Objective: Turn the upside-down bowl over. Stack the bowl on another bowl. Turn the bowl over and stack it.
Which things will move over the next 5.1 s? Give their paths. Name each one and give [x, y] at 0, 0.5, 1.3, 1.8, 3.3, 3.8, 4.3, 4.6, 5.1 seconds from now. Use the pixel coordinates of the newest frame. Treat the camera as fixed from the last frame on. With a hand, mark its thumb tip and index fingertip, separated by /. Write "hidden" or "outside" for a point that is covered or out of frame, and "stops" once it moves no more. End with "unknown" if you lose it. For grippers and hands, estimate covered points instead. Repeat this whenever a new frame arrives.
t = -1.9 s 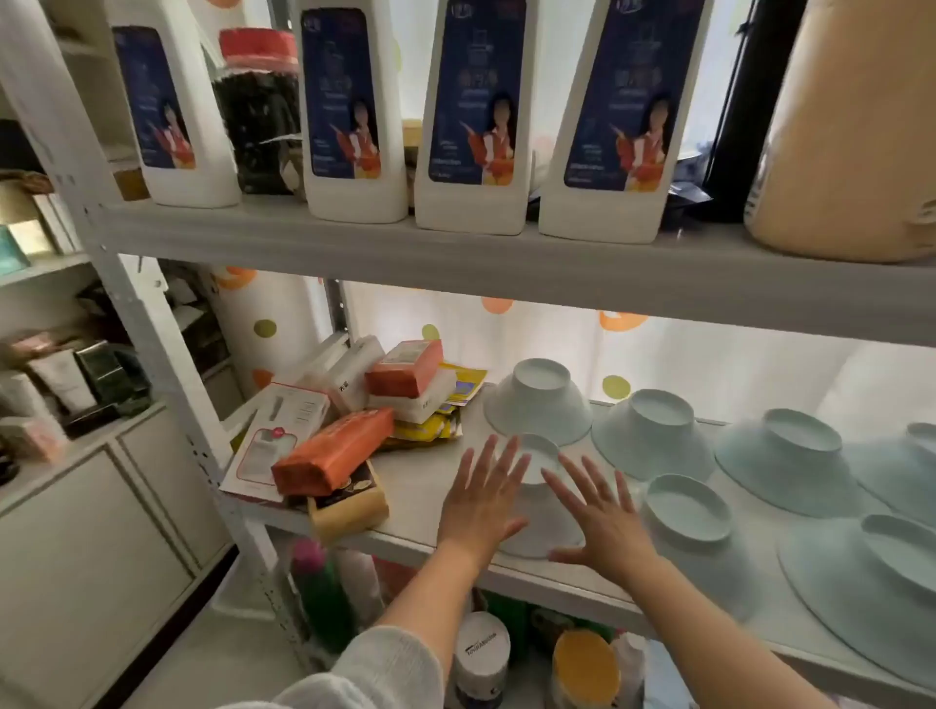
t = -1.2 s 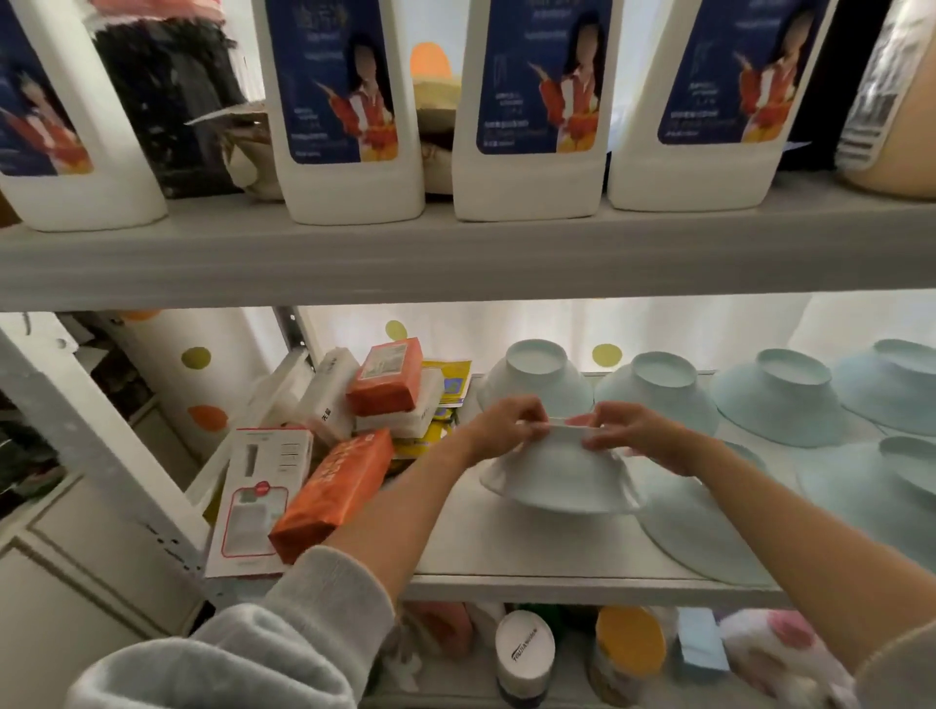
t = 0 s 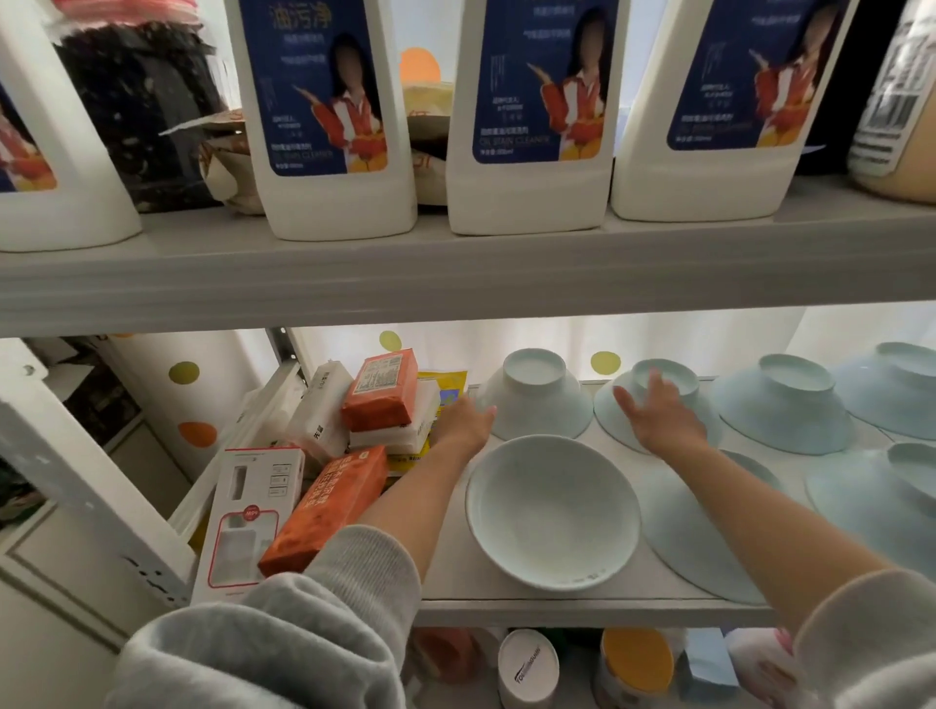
pale blue ceramic bowl: [534, 395] [535, 397] [535, 396] [560, 345] [579, 471] [566, 491] [560, 496] [564, 486] [564, 486]
left hand: [496, 403]/[471, 401] [498, 402]/[520, 381] [515, 362]/[518, 364] [540, 300]/[530, 315] [517, 397]/[542, 407] [498, 412]/[487, 447] [475, 434]/[478, 455] [517, 403]/[483, 372] [743, 520]/[741, 487]
right hand: [611, 390]/[644, 378] [555, 396]/[543, 375] [544, 376]/[549, 369] [564, 314]/[571, 310] [599, 417]/[591, 434] [583, 416]/[573, 412] [579, 420]/[570, 418] [655, 398]/[646, 413] [780, 517]/[758, 492]

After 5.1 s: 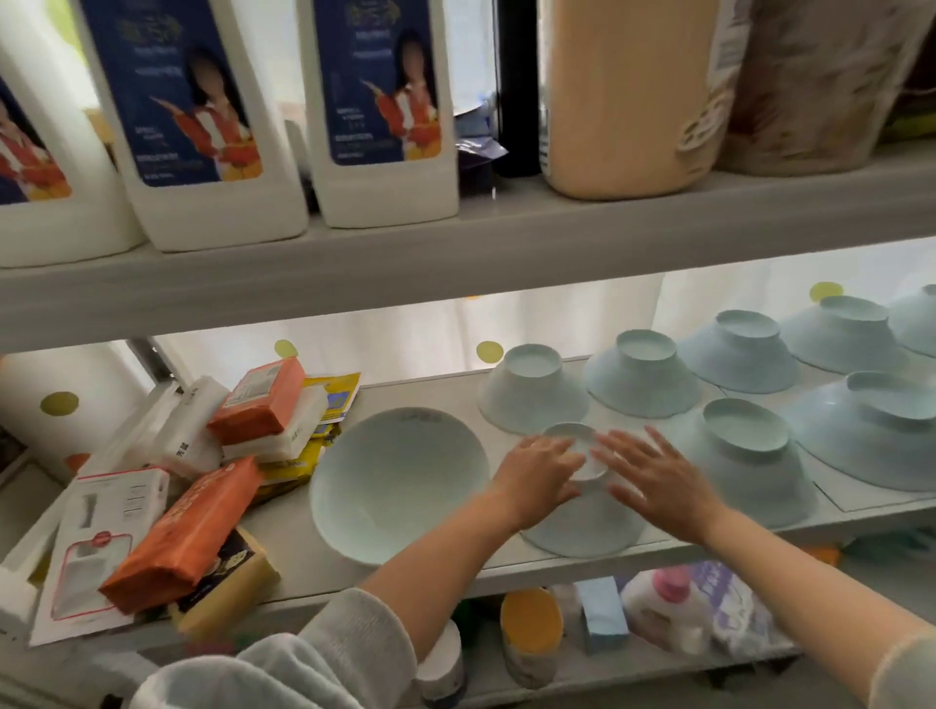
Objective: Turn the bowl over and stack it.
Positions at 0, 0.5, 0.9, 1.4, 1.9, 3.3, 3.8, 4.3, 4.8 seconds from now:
pale blue ceramic bowl: [581, 504] [601, 487] [637, 443] [607, 470] [595, 471] [604, 471] stops
pale blue ceramic bowl: [532, 389] [532, 389] [532, 389] [532, 389] [532, 389] [540, 379] [550, 336] [605, 350] [642, 368]
left hand: [576, 483]/[579, 453] [590, 470]/[579, 467] [597, 403]/[608, 410] [563, 445]/[565, 454] [534, 394]/[530, 436] [516, 372]/[527, 372] [517, 328]/[527, 327] [570, 344]/[562, 340] [598, 368]/[593, 366]
right hand: [605, 476]/[599, 456] [626, 458]/[621, 449] [644, 342]/[637, 399] [630, 414]/[607, 432] [608, 404]/[601, 440] [594, 378]/[589, 398] [610, 347]/[606, 349] [632, 349]/[655, 299] [654, 336]/[658, 342]

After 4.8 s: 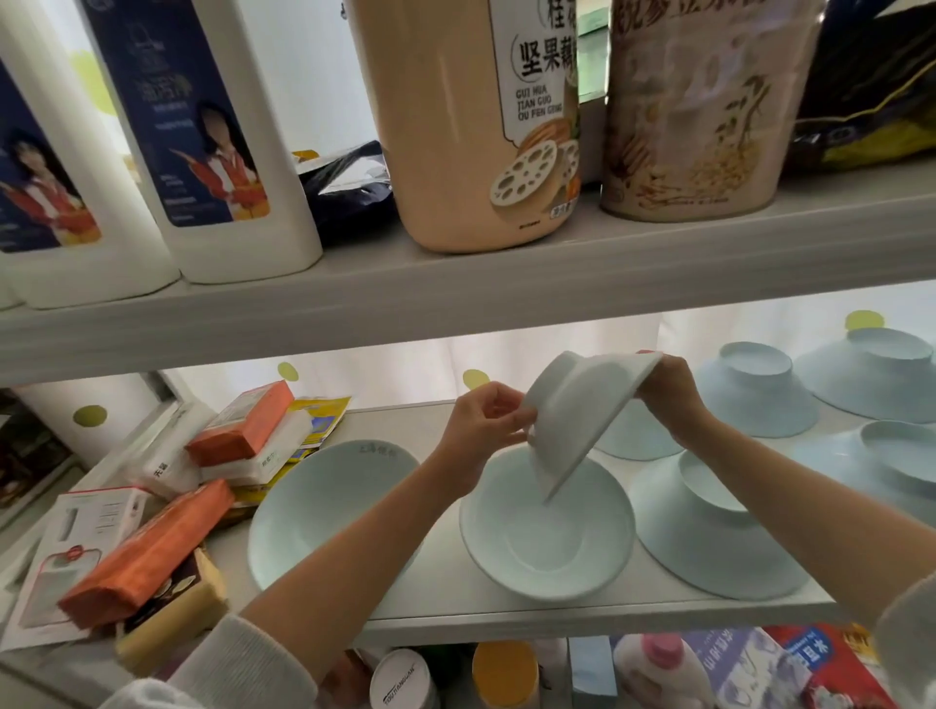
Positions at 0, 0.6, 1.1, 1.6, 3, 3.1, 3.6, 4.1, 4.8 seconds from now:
pale blue ceramic bowl: [582, 415] [563, 467] [553, 490] [553, 501] stops
pale blue ceramic bowl: [717, 526] [717, 526] [717, 526] [717, 526] [717, 526] [717, 526] [717, 526] [732, 530] [787, 463]
left hand: [534, 414]/[528, 411] [466, 404]/[509, 433] [486, 438]/[483, 458] [490, 450]/[476, 459] [565, 456]/[538, 404] [582, 459]/[554, 404] [703, 497]/[679, 417] [734, 516]/[732, 515] [741, 437]/[742, 439]
right hand: [617, 377]/[620, 384] [575, 425]/[614, 433] [568, 452]/[604, 457] [568, 455]/[603, 456] [615, 416]/[642, 440] [636, 421]/[653, 426] [732, 460]/[711, 423] [778, 521]/[750, 491] [803, 449]/[789, 413]

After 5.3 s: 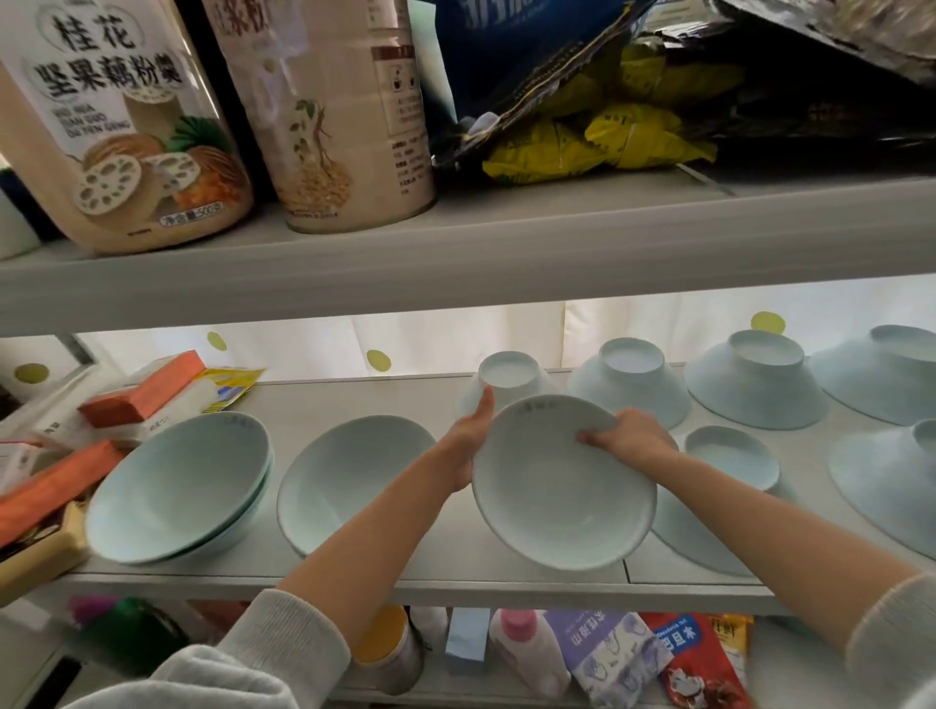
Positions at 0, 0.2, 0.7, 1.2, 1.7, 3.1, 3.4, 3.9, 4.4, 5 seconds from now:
pale blue ceramic bowl: [563, 481] [553, 494] [549, 494] [549, 494] [540, 553] stops
pale blue ceramic bowl: [510, 382] [510, 382] [518, 387] [519, 389] [516, 357] [577, 436] [552, 458] [549, 479] [549, 480] [536, 473]
left hand: [490, 384]/[519, 425] [493, 398]/[498, 429] [498, 402]/[499, 381] [498, 386]/[507, 391] [492, 343]/[494, 345] [503, 405]/[509, 435] [496, 400]/[504, 431] [510, 438]/[478, 437] [514, 445]/[471, 424] [644, 456]/[623, 385]
right hand: [574, 434]/[600, 442] [565, 451]/[594, 456] [559, 442]/[589, 460] [574, 410]/[581, 443] [579, 403]/[595, 385] [612, 367]/[623, 395] [596, 381]/[609, 415] [600, 407]/[607, 425] [602, 417]/[610, 431] [695, 420]/[705, 429]

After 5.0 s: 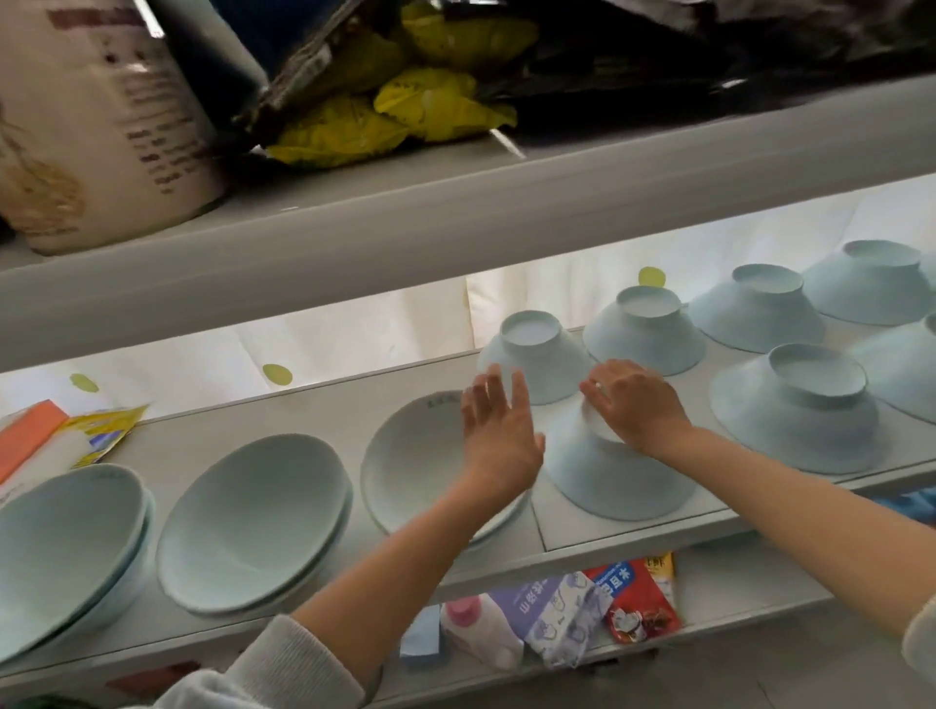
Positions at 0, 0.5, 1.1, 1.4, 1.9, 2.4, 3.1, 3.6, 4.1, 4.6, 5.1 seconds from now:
pale blue ceramic bowl: [617, 460] [656, 446] [697, 385] [698, 382] [688, 412] [690, 414] [710, 429] stops
pale blue ceramic bowl: [532, 355] [532, 355] [532, 355] [532, 355] [532, 355] [532, 355] [539, 358] [557, 310] [634, 317] [627, 379] [655, 415]
left hand: [542, 426]/[514, 360] [640, 436]/[645, 439] [620, 379]/[624, 374] [615, 372]/[606, 381] [552, 377]/[572, 401] [574, 366]/[555, 385] [523, 353]/[531, 353] [521, 307]/[518, 301] [562, 283]/[578, 295] [533, 340]/[557, 373] [574, 357]/[565, 399]
right hand: [586, 382]/[598, 389] [670, 458]/[644, 409] [679, 381]/[677, 332] [692, 348]/[681, 368] [684, 380]/[689, 405] [662, 361]/[670, 378] [585, 355]/[557, 308] [603, 290]/[586, 240] [655, 235]/[670, 269] [649, 332]/[678, 347] [678, 361]/[696, 370]

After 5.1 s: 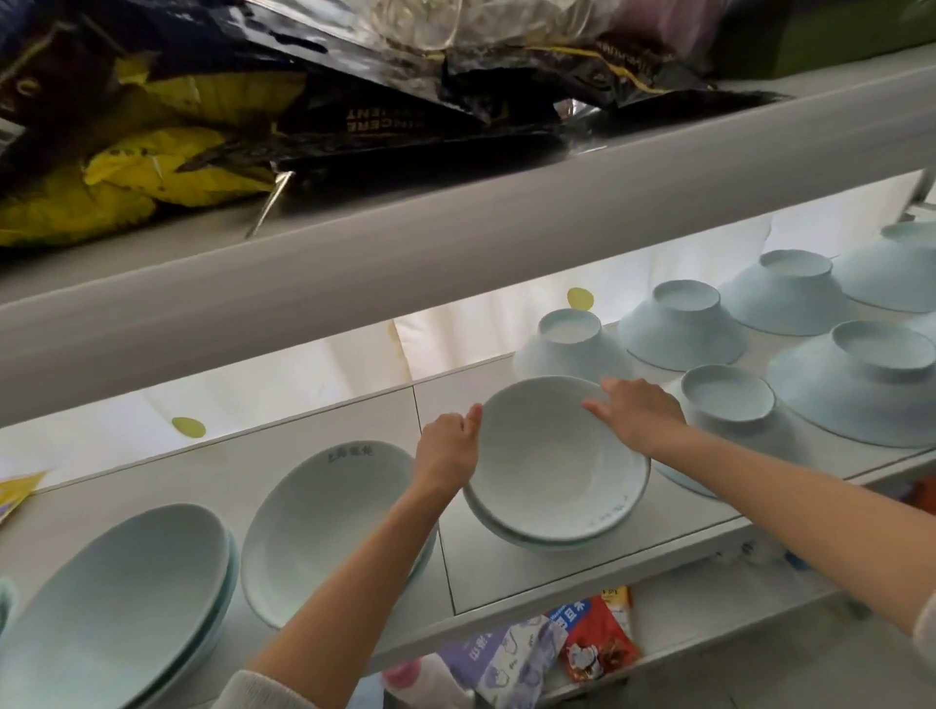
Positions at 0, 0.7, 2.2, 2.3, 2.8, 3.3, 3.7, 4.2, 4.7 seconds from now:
pale blue ceramic bowl: [557, 459] [575, 443] stops
pale blue ceramic bowl: [727, 421] [727, 421] [793, 382] [770, 388] [730, 423] [739, 419] stops
pale blue ceramic bowl: [572, 348] [572, 348] [572, 348] [572, 348] [572, 348] [589, 351] [598, 357] [604, 315] [700, 295]
left hand: [475, 399]/[464, 446] [557, 389]/[531, 359] [685, 327]/[708, 344] [650, 328]/[679, 348] [637, 385]/[658, 394] [596, 351]/[585, 331] [585, 341]/[593, 347] [599, 294]/[593, 290] [683, 276]/[685, 267]
right hand: [586, 394]/[608, 401] [641, 352]/[650, 365] [748, 317]/[770, 327] [729, 332]/[755, 339] [707, 383]/[726, 385] [703, 349]/[746, 365] [698, 341]/[727, 361] [710, 304]/[698, 315] [735, 254]/[732, 264]

